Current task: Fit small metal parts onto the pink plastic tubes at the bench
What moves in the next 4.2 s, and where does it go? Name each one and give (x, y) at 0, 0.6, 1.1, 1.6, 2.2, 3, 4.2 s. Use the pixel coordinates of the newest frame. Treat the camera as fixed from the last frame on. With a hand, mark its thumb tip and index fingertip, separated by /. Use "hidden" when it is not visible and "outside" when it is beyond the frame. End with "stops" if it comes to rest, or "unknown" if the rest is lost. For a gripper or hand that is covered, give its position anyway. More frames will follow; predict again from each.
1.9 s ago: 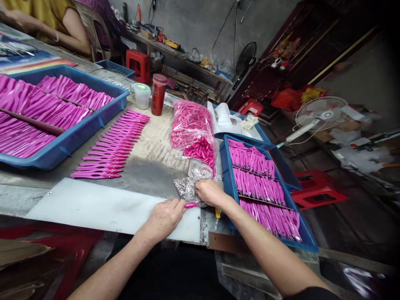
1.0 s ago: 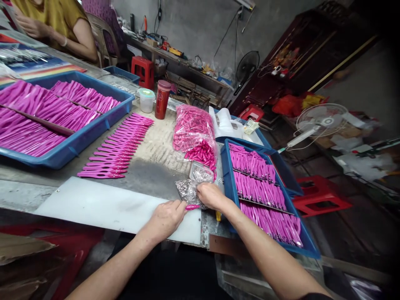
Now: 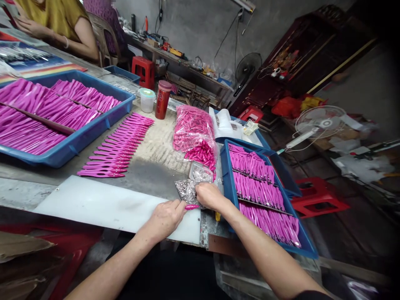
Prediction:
right hand: (200, 193)/(198, 193) (201, 191)/(201, 194) (200, 216)/(198, 220) (198, 214)/(197, 220) (199, 212)/(197, 219) (195, 206)/(191, 209) (194, 208)/(191, 214)

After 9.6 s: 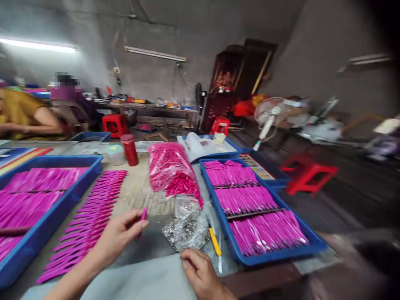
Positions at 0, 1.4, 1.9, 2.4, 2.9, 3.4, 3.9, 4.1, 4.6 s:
long pink plastic clip half: (143, 219) hidden hidden (184, 264) (195, 268) (192, 271) stops
long pink plastic clip half with metal spring: hidden hidden hidden (262, 206) (206, 260) (197, 273) stops
right hand: (185, 261)/(180, 265) (265, 190)/(263, 193) (265, 193)/(263, 193) (257, 199)/(262, 204) (203, 262)/(211, 267) (193, 271)/(199, 278) stops

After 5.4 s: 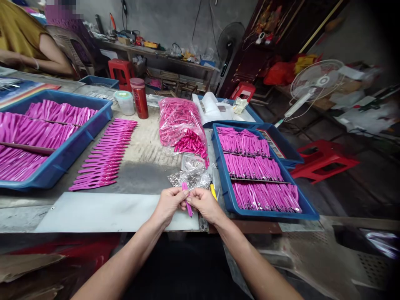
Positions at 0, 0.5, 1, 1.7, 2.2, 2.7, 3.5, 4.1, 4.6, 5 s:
long pink plastic clip half: (187, 199) (185, 187) (186, 184) (185, 183) (182, 188) (186, 197) (189, 202) (185, 190) stops
long pink plastic clip half with metal spring: (189, 202) (187, 188) (187, 184) (186, 183) (183, 190) (186, 198) (191, 202) (186, 191) stops
left hand: (191, 192)/(188, 198) (189, 185)/(187, 195) (188, 186)/(186, 196) (188, 185)/(186, 196) (186, 180)/(183, 186) (191, 191)/(185, 204) (193, 205)/(195, 206) (182, 194)/(184, 191) stops
right hand: (184, 199)/(191, 201) (186, 189)/(187, 195) (187, 190)/(186, 194) (186, 189)/(186, 195) (190, 185)/(188, 190) (190, 187)/(188, 190) (194, 196)/(198, 207) (192, 177)/(194, 184) (192, 146)/(192, 146) (193, 146)/(193, 146)

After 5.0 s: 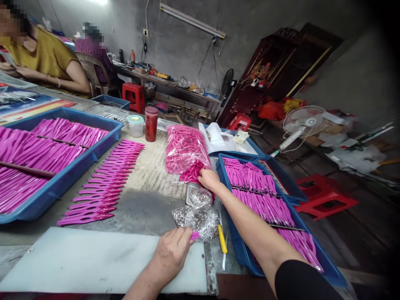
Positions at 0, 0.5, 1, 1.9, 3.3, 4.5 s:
long pink plastic clip half: (194, 237) (193, 236) (192, 235) (199, 251) (196, 261) (197, 270)
long pink plastic clip half with metal spring: (195, 238) (194, 237) (193, 236) (201, 252) (197, 263) (198, 272)
small dark pink plastic lever: hidden hidden (206, 205) (212, 245) (209, 259) (204, 269)
left hand: (190, 239)/(193, 233) (190, 238)/(193, 233) (189, 239)/(192, 232) (197, 257)/(199, 250) (194, 270)/(194, 265) (197, 276)/(195, 271)
right hand: (200, 176)/(200, 175) (201, 177)/(198, 177) (206, 196)/(211, 200) (216, 234)/(218, 242) (214, 259)/(214, 255) (204, 274)/(196, 270)

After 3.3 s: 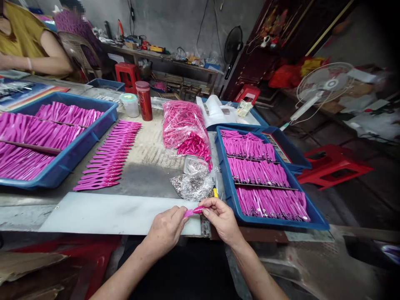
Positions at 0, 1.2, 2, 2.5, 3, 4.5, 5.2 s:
long pink plastic clip half: (188, 213) (189, 218) (189, 216) (188, 212) (183, 204) stops
long pink plastic clip half with metal spring: (189, 214) (189, 219) (190, 217) (189, 213) (185, 205) stops
small dark pink plastic lever: (199, 210) (194, 217) (195, 215) (194, 211) (190, 203) stops
left hand: (186, 218)/(187, 216) (188, 222)/(188, 220) (187, 220)/(189, 216) (187, 216)/(186, 215) (181, 207)/(180, 206) stops
right hand: (203, 209)/(203, 207) (194, 220)/(188, 218) (193, 218)/(187, 216) (194, 216)/(187, 209) (199, 184)/(195, 185) (195, 185)/(194, 187) (196, 185)/(196, 190)

